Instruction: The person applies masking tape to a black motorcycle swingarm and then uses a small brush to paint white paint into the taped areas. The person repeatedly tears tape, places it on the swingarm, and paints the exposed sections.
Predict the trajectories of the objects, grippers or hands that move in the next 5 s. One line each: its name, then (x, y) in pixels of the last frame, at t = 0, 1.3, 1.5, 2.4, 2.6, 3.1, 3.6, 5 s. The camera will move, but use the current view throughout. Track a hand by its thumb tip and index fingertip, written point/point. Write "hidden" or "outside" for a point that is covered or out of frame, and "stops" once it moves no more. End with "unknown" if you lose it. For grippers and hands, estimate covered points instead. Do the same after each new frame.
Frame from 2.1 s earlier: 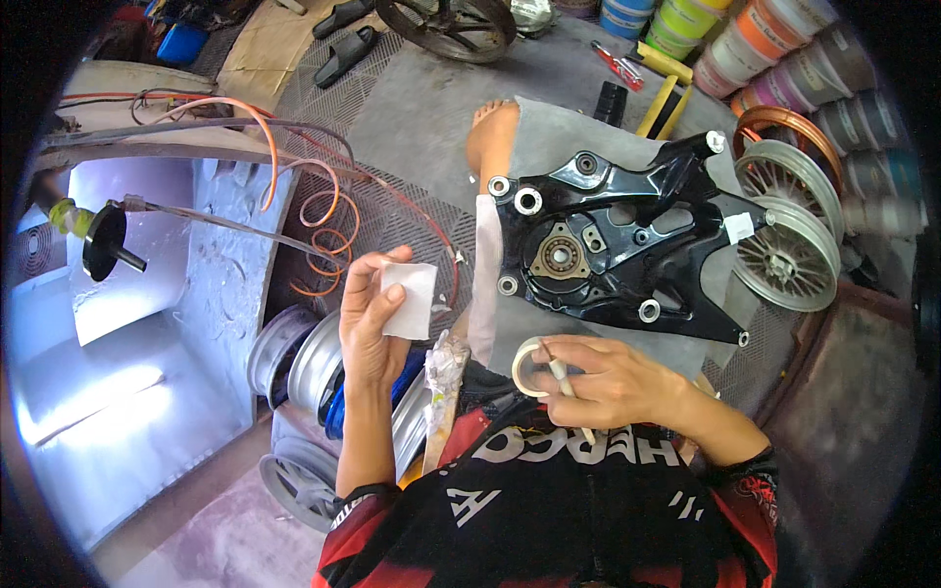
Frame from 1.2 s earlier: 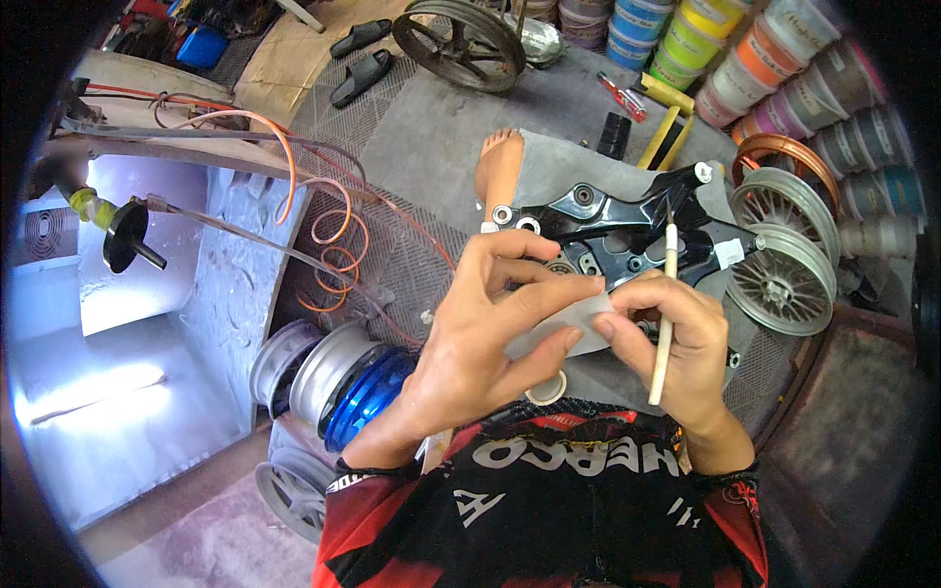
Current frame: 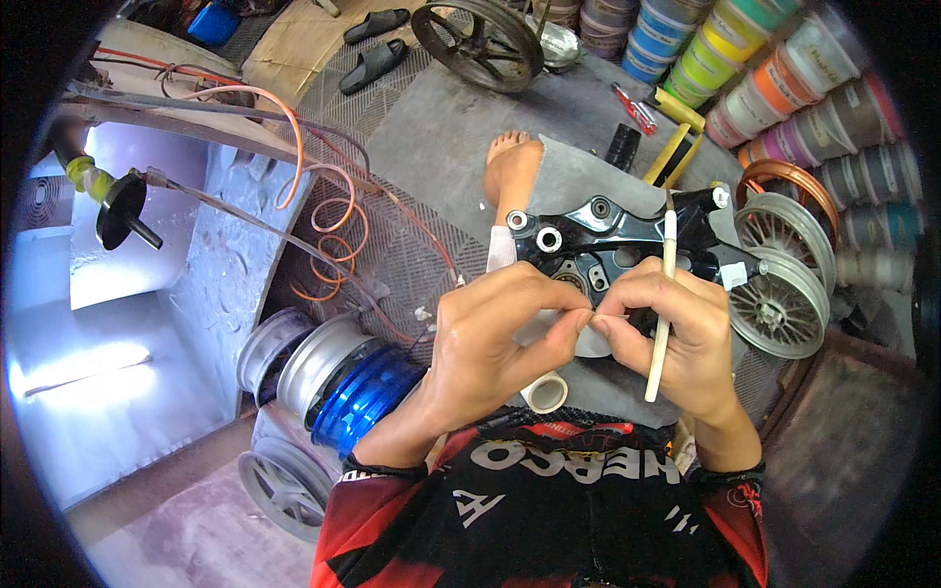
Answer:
white-handled craft knife: (663, 300) (722, 294) (681, 255) (615, 205) (615, 201) (634, 213) (684, 250) (718, 316)
torn strip of masking tape: hidden (644, 305) (604, 266) (553, 239) stops
torn piece of masking tape: (591, 337) (477, 210) (486, 192) (479, 193) (476, 197) (475, 273) (576, 249) (642, 344)
left hand: (574, 316)/(575, 301) (501, 259)/(444, 189) (543, 284)/(438, 171) (531, 253)/(455, 181) (529, 252)/(451, 183) (473, 289)/(471, 241) (577, 281)/(565, 179) (632, 319)/(632, 306)
right hand: (600, 322)/(610, 304) (641, 317)/(663, 295) (616, 265)/(625, 237) (563, 228)/(572, 211) (562, 228)/(575, 207) (557, 243)/(566, 186) (604, 250)/(617, 241) (652, 329)/(667, 315)

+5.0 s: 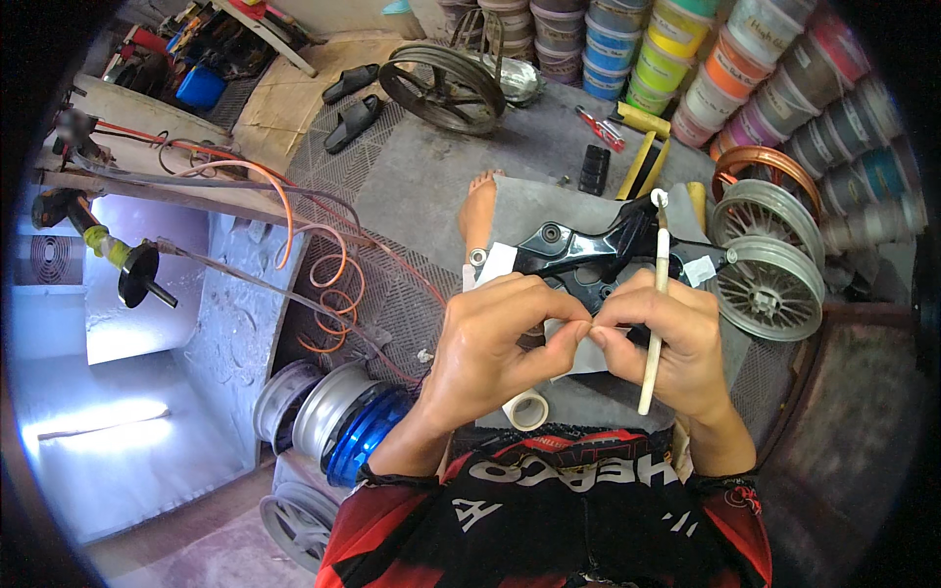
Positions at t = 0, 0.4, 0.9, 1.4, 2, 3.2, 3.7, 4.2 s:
white-handled craft knife: (657, 312) (658, 312) (659, 317) (659, 313) (674, 322) (747, 342) (727, 345) (715, 342)
torn strip of masking tape: hidden hidden hidden hidden (579, 314) (601, 362) (605, 355) (609, 350)
torn piece of masking tape: (585, 350) (580, 345) (581, 344) (584, 339) (606, 320) (710, 324) (689, 328) (670, 323)
left hand: (574, 329)/(570, 317) (574, 315)/(571, 308) (580, 313)/(577, 305) (580, 308)/(577, 300) (590, 309)/(590, 286) (601, 364)/(602, 355) (604, 357)/(614, 338) (596, 358)/(621, 312)
right hand: (595, 335)/(602, 319) (591, 331)/(603, 318) (593, 341)/(601, 320) (598, 330)/(604, 316) (608, 334)/(612, 323) (712, 323)/(725, 311) (688, 329)/(700, 314) (676, 327)/(686, 307)

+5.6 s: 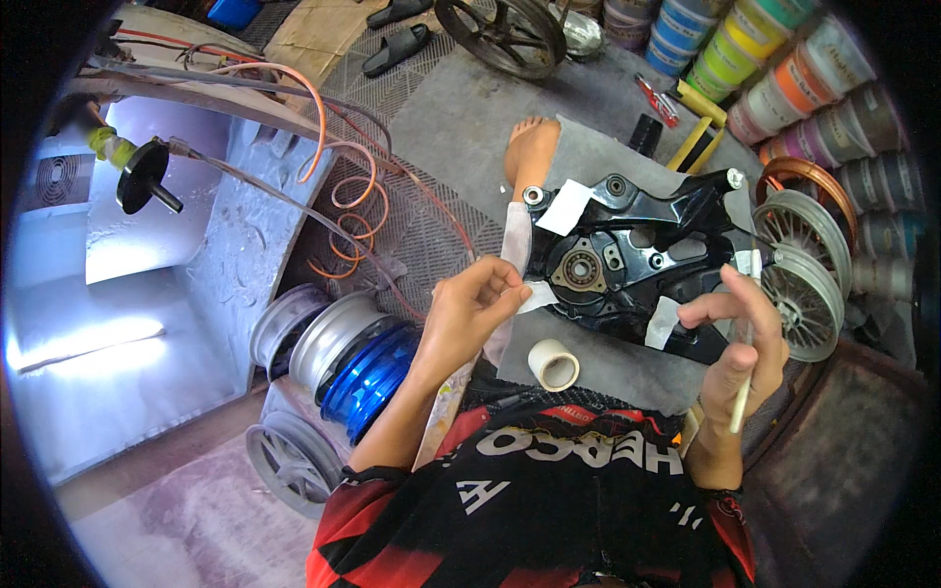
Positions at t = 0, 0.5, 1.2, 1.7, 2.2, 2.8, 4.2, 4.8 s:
roll of masking tape: (553, 365) (553, 365) (558, 367) (638, 341) (673, 327) (682, 320) (671, 301) (656, 313)
white-handled craft knife: (747, 345) (772, 346) (780, 355) (718, 340) (733, 336) (737, 315) (731, 323) (713, 335)
square piece of masking tape: hidden hidden hidden hidden hidden (627, 313) hidden (578, 330)
left hand: (523, 291)/(513, 288) (531, 288)/(510, 279) (537, 391)/(550, 378) (612, 384)/(633, 294) (631, 322)/(639, 306) (607, 307)/(608, 290) (613, 323)/(620, 307) (604, 335)/(602, 311)
right hand: (743, 365)/(724, 262) (780, 394)/(761, 273) (752, 397)/(749, 320) (626, 391)/(663, 352) (635, 380)/(694, 342) (663, 352)/(703, 331) (635, 343)/(671, 320) (621, 352)/(657, 335)

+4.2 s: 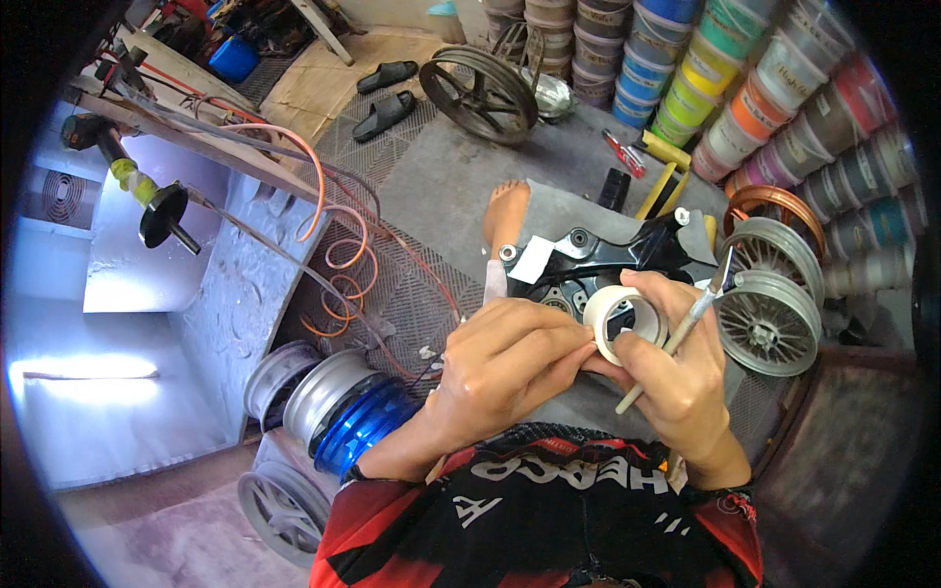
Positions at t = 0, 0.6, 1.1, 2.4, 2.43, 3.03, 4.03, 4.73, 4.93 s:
roll of masking tape: (623, 323) (616, 339) (572, 419) hidden hidden hidden (594, 375) (594, 375) hidden
white-handled craft knife: (679, 335) (668, 350) (630, 419) (670, 346) (667, 341) (660, 335) (689, 236) (727, 236) (736, 249)
square piece of masking tape: hidden (549, 360) (494, 349) (596, 364) (597, 364) (590, 364) (603, 242) (579, 238) (579, 244)
left hand: (576, 349)/(579, 332) (572, 362)/(568, 342) (507, 358)/(503, 326) (568, 355)/(572, 340) (569, 355)/(573, 339) (576, 352)/(579, 335) (582, 227)/(584, 213) (574, 226)/(576, 214) (576, 240)/(580, 227)
right hand: (598, 364)/(624, 339) (589, 376)/(617, 356) (574, 477)/(590, 437) (601, 367)/(613, 330) (600, 365)/(611, 333) (598, 357)/(609, 341) (624, 233)/(632, 217) (728, 229)/(700, 183) (751, 257)/(711, 205)

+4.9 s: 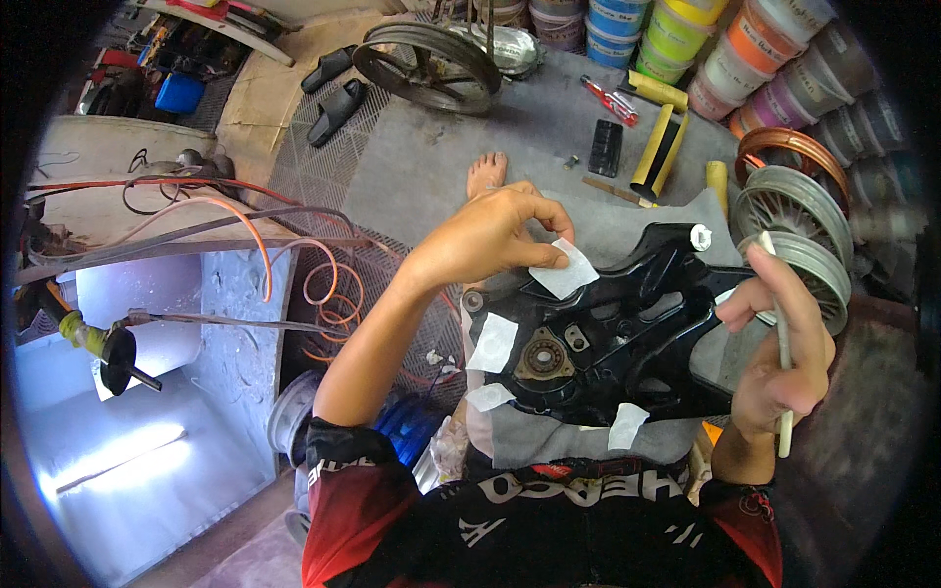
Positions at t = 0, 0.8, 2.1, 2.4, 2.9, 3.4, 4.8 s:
white-handled craft knife: (782, 341) (749, 321) (683, 325) (630, 331) (606, 334) (604, 337) (599, 342)
left hand: (560, 266)/(564, 243) (568, 281)/(568, 247) (561, 272)/(577, 235) (544, 269)/(572, 219) (541, 271)/(566, 215) stops
right hand: (802, 406)/(745, 229) (762, 346)/(737, 279) (671, 336)/(665, 303) (607, 324)/(598, 306) (587, 321)/(581, 308) (588, 326)/(578, 306) (585, 332)/(573, 308)

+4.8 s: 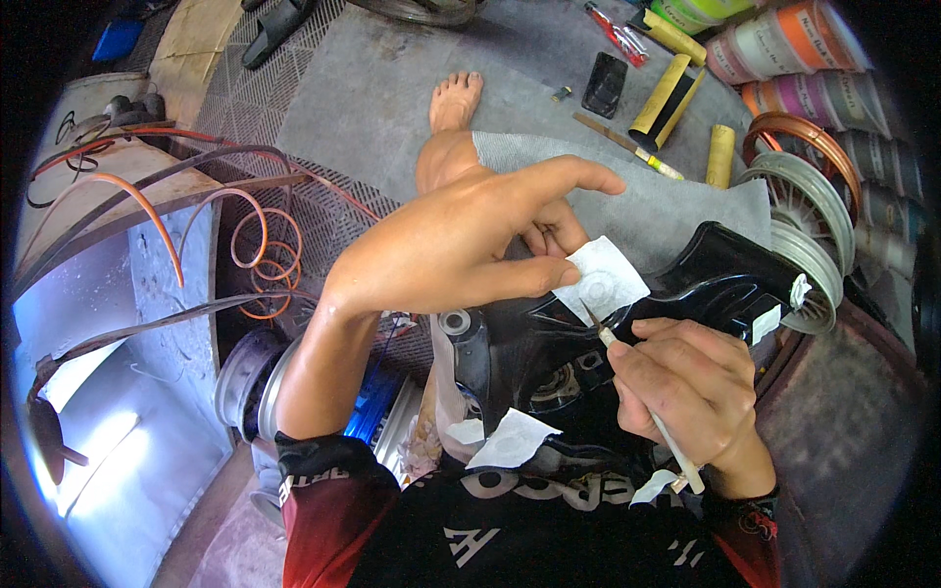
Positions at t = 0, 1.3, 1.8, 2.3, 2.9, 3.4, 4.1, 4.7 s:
white-handled craft knife: (644, 394) (697, 361) (714, 326) (710, 313) (714, 303) (716, 304) (724, 316) (720, 318)
right hand: (619, 368)/(617, 346) (651, 328)/(652, 317) (649, 303)/(644, 283) (645, 296)/(639, 276) (647, 290)/(643, 271) (651, 287)/(648, 269) (656, 291)/(661, 276) (657, 292)/(655, 278)

